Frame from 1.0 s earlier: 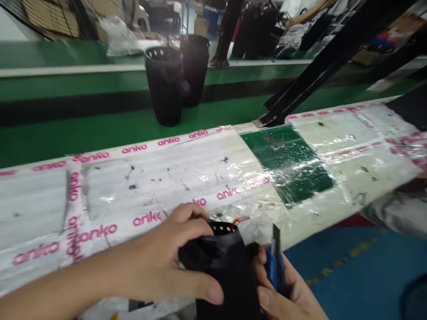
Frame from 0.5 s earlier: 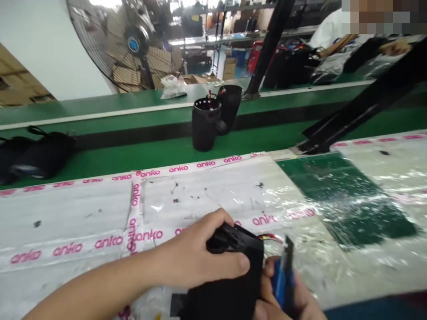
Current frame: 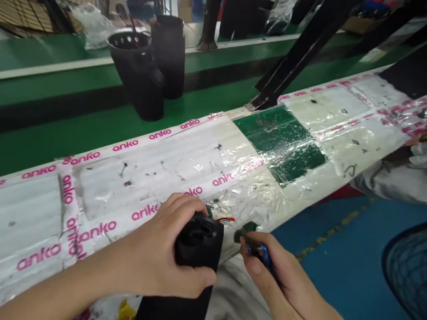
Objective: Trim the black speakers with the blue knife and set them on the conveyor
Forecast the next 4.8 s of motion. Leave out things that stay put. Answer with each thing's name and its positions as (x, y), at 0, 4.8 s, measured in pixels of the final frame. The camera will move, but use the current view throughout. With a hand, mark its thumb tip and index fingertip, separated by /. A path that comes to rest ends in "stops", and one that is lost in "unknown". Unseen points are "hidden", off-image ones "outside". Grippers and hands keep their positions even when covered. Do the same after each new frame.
black cylindrical speaker: (190, 271) (201, 240)
left hand: (204, 274)/(209, 217) (209, 262)/(218, 202)

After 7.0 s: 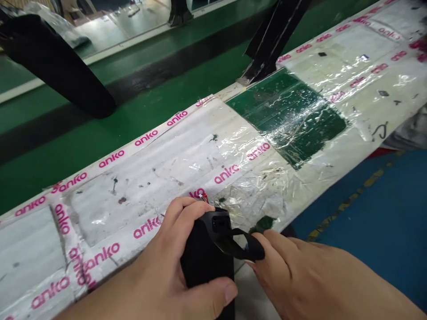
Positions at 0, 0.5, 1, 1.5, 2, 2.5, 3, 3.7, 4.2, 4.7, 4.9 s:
blue utility knife: (251, 258) (249, 259) (246, 261) (230, 244) (226, 244) (228, 243) (228, 246) (225, 246) (220, 239) (272, 276) (253, 261)
black cylindrical speaker: (208, 262) (201, 272) (179, 282) (177, 281) (177, 270) (182, 265) (183, 272) (185, 270) (191, 290) (195, 294) (210, 288)
left hand: (228, 281)/(224, 217) (210, 275)/(206, 212) (167, 270)/(195, 213) (197, 278)/(203, 218) (194, 277)/(203, 220) (202, 274)/(206, 219) (205, 271)/(209, 222) (203, 268)/(211, 219) (207, 259)/(215, 222) (207, 253)/(205, 216) (195, 263)/(201, 203)

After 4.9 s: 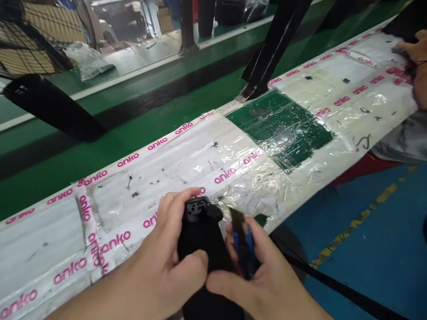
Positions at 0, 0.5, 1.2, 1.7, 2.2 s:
blue utility knife: (244, 243) (279, 231) (249, 227) (250, 231) (248, 233)
black cylindrical speaker: (207, 260) (229, 252) (209, 248) (215, 236) (215, 236)
left hand: (196, 241)/(201, 191) (223, 255)/(204, 207) (230, 252)/(213, 219) (238, 254)/(214, 222) (236, 255)/(217, 222)
right hand: (213, 275)/(222, 241) (258, 229)/(258, 223) (256, 225)/(243, 218) (266, 229)/(242, 221) (272, 235)/(247, 228)

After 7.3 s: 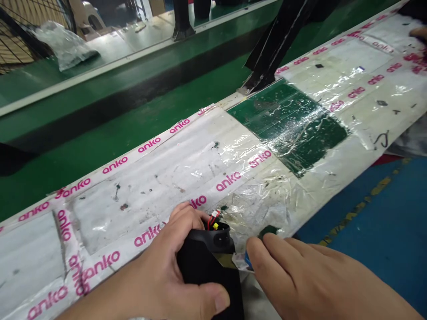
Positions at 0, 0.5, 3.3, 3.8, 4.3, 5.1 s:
blue utility knife: (247, 260) (234, 239) hidden hidden (287, 257) (272, 256)
black cylindrical speaker: (210, 276) (213, 304) (20, 155) stops
black cylindrical speaker: hidden hidden outside (154, 293) (213, 275) (216, 265)
left hand: (228, 309)/(199, 253) (226, 285)/(209, 244) unknown
right hand: (285, 271)/(246, 252) (248, 243)/(243, 247) unknown

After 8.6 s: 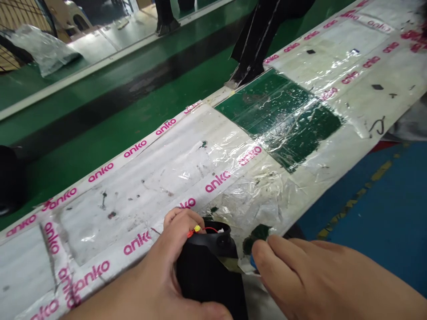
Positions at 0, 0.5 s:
black cylindrical speaker: (210, 274) (210, 298)
left hand: outside/(205, 247) (223, 316)/(202, 242)

